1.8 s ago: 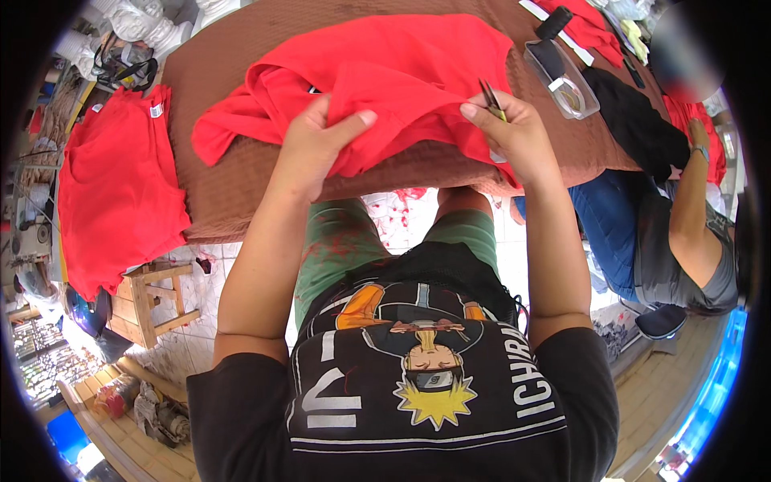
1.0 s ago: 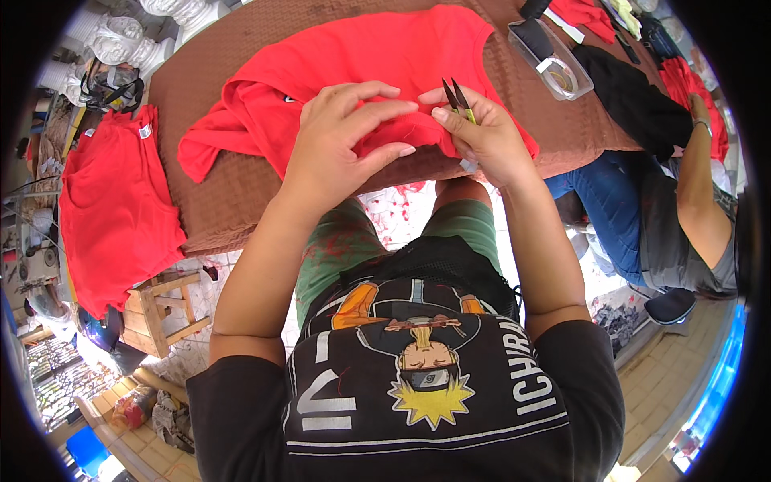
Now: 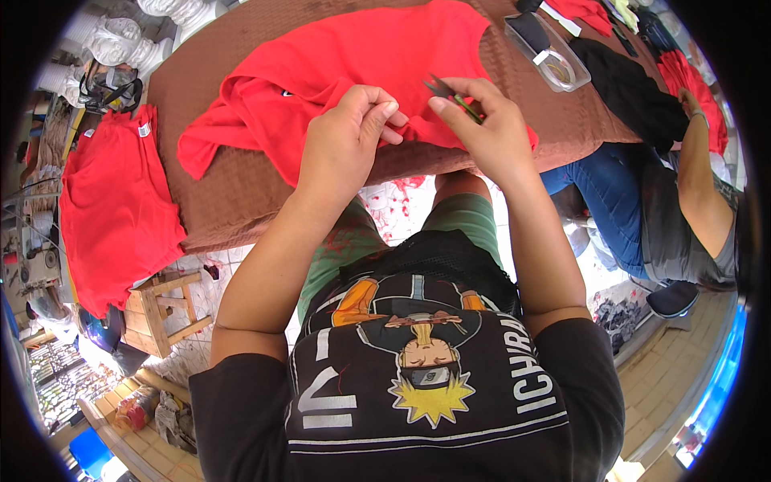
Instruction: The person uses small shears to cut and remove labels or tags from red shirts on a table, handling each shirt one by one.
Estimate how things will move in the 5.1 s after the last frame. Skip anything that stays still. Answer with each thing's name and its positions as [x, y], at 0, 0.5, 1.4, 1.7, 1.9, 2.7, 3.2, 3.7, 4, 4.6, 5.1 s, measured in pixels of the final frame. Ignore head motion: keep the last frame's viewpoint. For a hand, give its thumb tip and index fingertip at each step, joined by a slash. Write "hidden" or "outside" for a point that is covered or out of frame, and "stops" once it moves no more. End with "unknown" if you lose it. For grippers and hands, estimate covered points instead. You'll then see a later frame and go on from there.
red shirt: [355, 66] [360, 75] [355, 98] [336, 89] [340, 78] stops
small yellow-handled shears: [458, 101] [431, 143] [468, 114] [484, 102] [518, 68] [451, 123] [449, 119] [446, 121] [445, 123] [439, 125] [461, 135]
left hand: [390, 105]/[392, 108] [390, 111]/[390, 111] [248, 178]/[260, 149] [366, 161]/[355, 119] [359, 129]/[360, 108] [405, 152]/[391, 127] [392, 135]/[385, 109] [394, 140]/[387, 113] [398, 143]/[390, 116] stops
right hand: [435, 105]/[440, 88] [417, 149]/[420, 135] [436, 123]/[447, 96] [455, 105]/[463, 84] [493, 72]/[495, 47] [417, 130]/[407, 100] [436, 134]/[437, 99] [438, 137]/[431, 110] [440, 137]/[431, 108] [438, 137]/[428, 109] [430, 138]/[428, 103]

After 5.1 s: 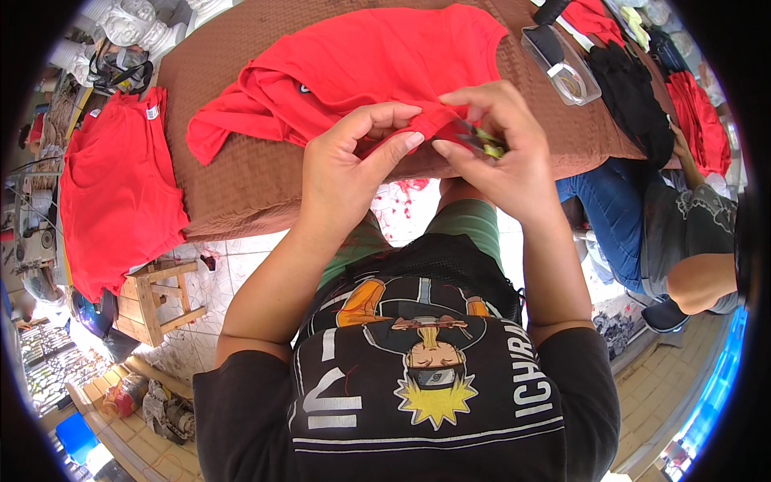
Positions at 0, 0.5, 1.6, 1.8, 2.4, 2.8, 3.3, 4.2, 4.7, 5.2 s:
red shirt: [361, 70] [367, 65] [353, 81] [329, 70] [370, 84] [384, 87] [400, 62] [342, 65] [348, 78] [341, 82]
small yellow-handled shears: [481, 140] [468, 137] [479, 124] [493, 139] [558, 81] [567, 98] [548, 124] [533, 94] [485, 114] [469, 116]
left hand: [416, 141]/[413, 116] [416, 157]/[410, 138] [501, 296]/[574, 235] [440, 177]/[456, 122] [274, 67]/[271, 63] [312, 71]/[311, 60] [472, 92]/[471, 91] [428, 98]/[425, 74] [426, 108]/[426, 94] [420, 120]/[421, 93]
right hand: [449, 140]/[450, 106] [437, 141]/[441, 128] [453, 131]/[457, 117] [456, 139]/[458, 115] [534, 69]/[534, 66] [546, 94]/[546, 101] [515, 123]/[512, 117] [522, 98]/[522, 91] [459, 108]/[458, 99] [440, 113]/[442, 103]

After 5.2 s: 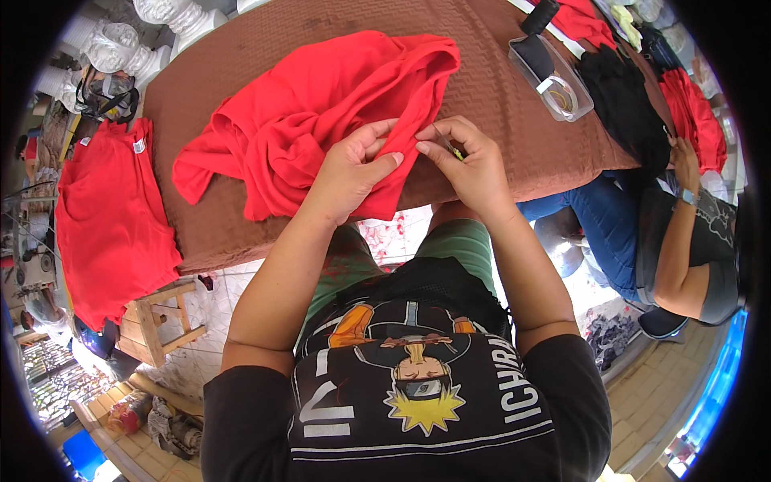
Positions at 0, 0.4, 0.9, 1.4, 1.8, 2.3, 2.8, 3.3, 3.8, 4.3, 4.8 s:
red shirt: [319, 118] [317, 118] [324, 119] [291, 130] [283, 134] [288, 135] [289, 133] [348, 137] [344, 118] [353, 105] [336, 105]
small yellow-handled shears: [452, 147] [528, 125] [481, 94] [490, 152] [476, 164] [438, 167] [478, 179] [561, 112] [519, 105] [521, 103] [543, 117]
left hand: [401, 155]/[402, 124] [399, 153]/[400, 123] [419, 180]/[430, 146] [403, 139]/[405, 114] [396, 145]/[405, 124] [400, 154]/[409, 132] [400, 150]/[406, 129] [310, 61]/[323, 38] outside [470, 108]/[474, 79] [476, 118]/[474, 97]
right hand: [422, 145]/[423, 135] [498, 123]/[477, 131] [443, 90]/[448, 82] [441, 145]/[455, 130] [441, 183]/[457, 143] [439, 182]/[436, 153] [431, 186]/[448, 137] [525, 92]/[510, 97] [510, 103]/[508, 81] [508, 106]/[515, 97] [503, 114]/[497, 98]

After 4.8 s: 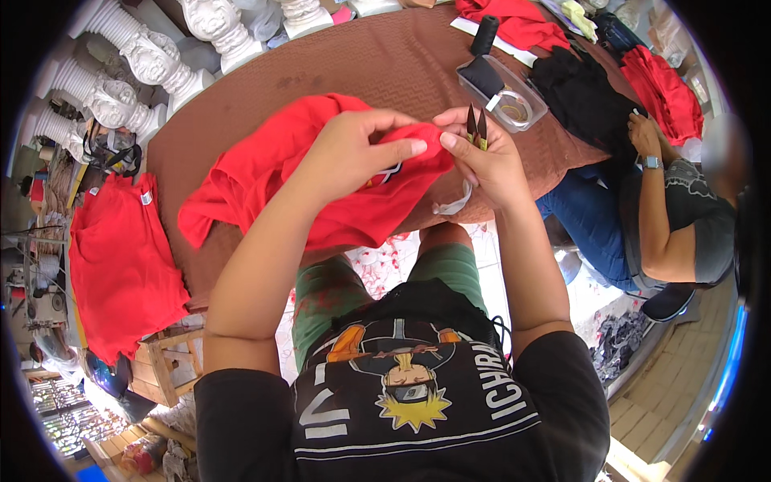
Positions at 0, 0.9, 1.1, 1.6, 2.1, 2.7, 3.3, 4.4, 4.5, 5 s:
red shirt: [301, 157] [288, 182] stops
small yellow-handled shears: [478, 133] [443, 198] [449, 189] [443, 194] [428, 193] [415, 190] [443, 196] [432, 201] stops
left hand: [416, 147]/[417, 130] [388, 201]/[388, 187] [393, 201]/[396, 190] [370, 184]/[385, 179] [368, 186]/[386, 179] [371, 187]/[385, 184] [393, 204]/[397, 183] [389, 204]/[387, 183] stops
right hand: [441, 139]/[435, 126] [404, 193]/[410, 182] [409, 191]/[413, 187] [428, 210]/[429, 180] [428, 202]/[416, 181] [422, 201]/[415, 178] [417, 203]/[411, 180] [415, 212]/[421, 185] [416, 214]/[421, 187] [414, 207]/[418, 186]

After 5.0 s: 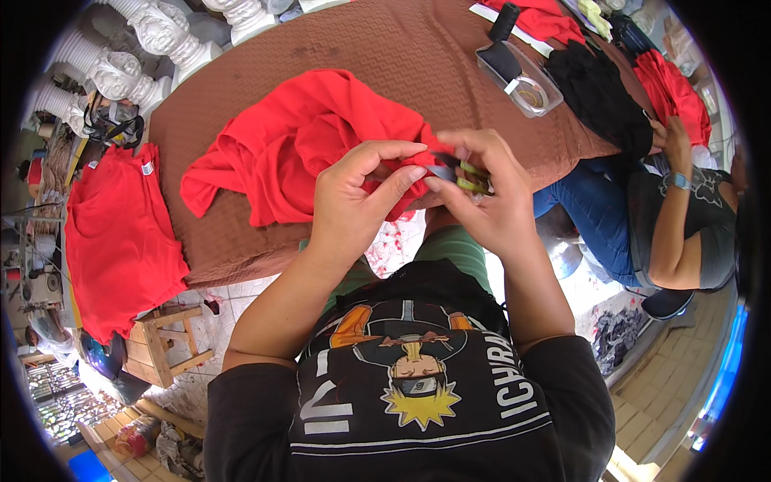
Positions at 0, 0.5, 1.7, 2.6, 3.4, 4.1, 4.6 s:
red shirt: [311, 141] [283, 165] [322, 142] [340, 146] [349, 140] [356, 134] [356, 134]
small yellow-handled shears: [461, 174] [583, 103] [383, 162] [427, 145] [518, 87] [509, 118] [491, 135]
left hand: [415, 169]/[418, 147] outside [277, 168]/[262, 149] [300, 177]/[302, 155] [344, 174]/[358, 152] [143, 130]/[145, 106] outside
right hand: [439, 176]/[445, 154] [562, 84]/[565, 76] [362, 161]/[376, 145] [386, 154]/[396, 130] [484, 71]/[480, 70] [472, 103]/[473, 99] [456, 124]/[458, 118]

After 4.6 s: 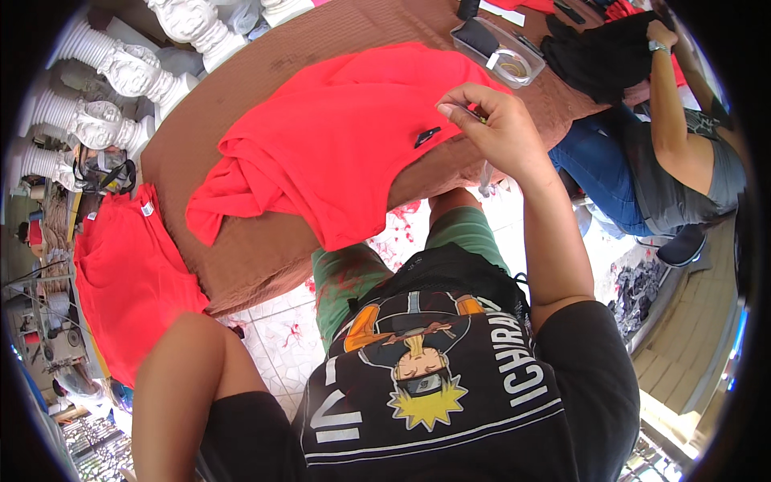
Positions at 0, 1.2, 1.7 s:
red shirt: [343, 139] [290, 100] [304, 116]
small yellow-handled shears: [471, 113] outside [485, 85]
left hand: outside [122, 52]/[121, 39] outside/[603, 469]
right hand: [433, 110]/[435, 104] outside [476, 90]/[469, 80]

